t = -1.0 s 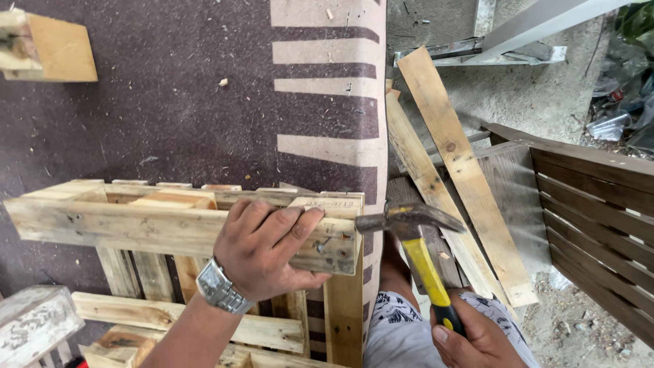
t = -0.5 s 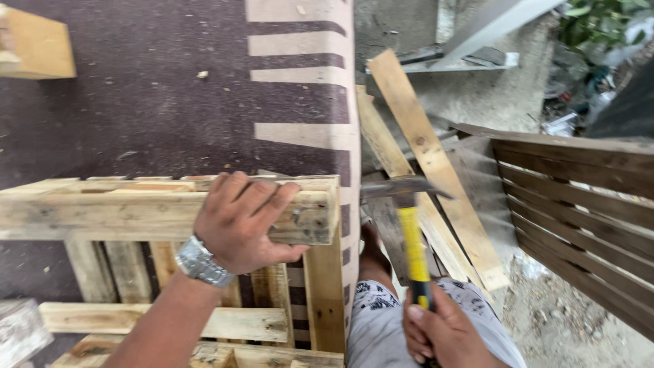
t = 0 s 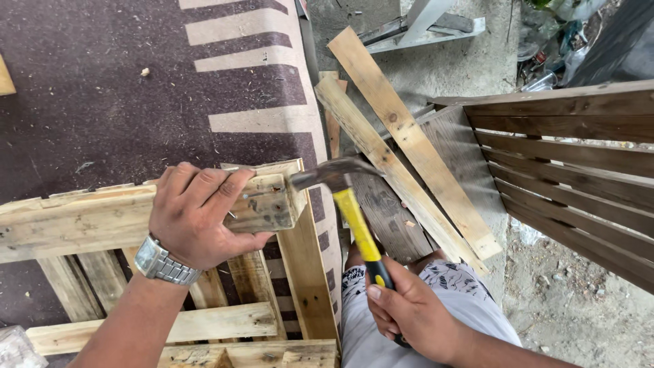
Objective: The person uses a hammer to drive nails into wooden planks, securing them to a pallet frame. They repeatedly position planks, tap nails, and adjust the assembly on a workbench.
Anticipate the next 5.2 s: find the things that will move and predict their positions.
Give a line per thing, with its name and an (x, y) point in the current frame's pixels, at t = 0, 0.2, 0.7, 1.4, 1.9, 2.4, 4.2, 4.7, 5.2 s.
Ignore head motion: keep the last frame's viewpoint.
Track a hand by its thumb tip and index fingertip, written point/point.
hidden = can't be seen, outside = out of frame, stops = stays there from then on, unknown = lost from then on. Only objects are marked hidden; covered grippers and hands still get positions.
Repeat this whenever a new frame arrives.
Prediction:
claw hammer with yellow and black handle: (354, 217) (365, 208) (391, 180) (365, 158) (518, 38) (589, 224) hidden (363, 63) (197, 28)
long pallet plank with support blocks: (118, 220) (118, 220) (94, 221) (92, 207) (87, 210) (92, 209) (121, 206) (189, 201) (182, 220)
left hand: (271, 235)/(245, 177) (273, 232)/(247, 178) (285, 226)/(252, 165) (286, 223)/(253, 155) (287, 220)/(251, 152) (285, 220)/(251, 148) (63, 173)/(47, 155) outside outside
right hand: (373, 290)/(370, 290) (375, 282)/(377, 284) (414, 269)/(421, 252) (433, 245)/(460, 240) (488, 224)/(503, 197) (424, 228)/(432, 209) unknown

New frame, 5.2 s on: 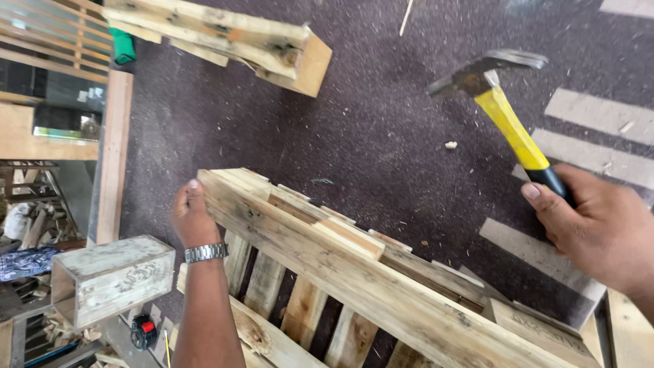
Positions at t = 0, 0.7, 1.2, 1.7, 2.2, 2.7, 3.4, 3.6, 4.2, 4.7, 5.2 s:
claw hammer with yellow and black handle: (506, 121) (509, 124) (514, 117) (517, 103) (526, 100) (535, 95) (383, 96) (240, 142) (203, 175) (264, 189) (280, 176)
long pallet plank with support blocks: (368, 286) (363, 287) (344, 269) stops
dark metal nail: hidden hidden hidden hidden (185, 227) (159, 225) (192, 181) (199, 180) (209, 176) (199, 184) (199, 184)
left hand: (195, 181)/(204, 183) (192, 183)/(202, 182) (191, 227)/(187, 220) (186, 234)/(186, 216) (201, 227)/(196, 207) (176, 218)/(173, 210) (209, 168)/(206, 168) (215, 168)/(209, 167) (220, 164)/(218, 164) (211, 262)/(217, 259) (259, 298)/(250, 301)
right hand: (540, 208)/(547, 218) (529, 197)/(538, 208) (534, 178)/(543, 196) (549, 164)/(547, 178) (552, 153)/(553, 165) (557, 153)/(570, 172) (425, 181)/(442, 182) (327, 209)/(338, 196) (253, 227)/(273, 220) (298, 250)/(305, 252) (323, 241)/(327, 244)

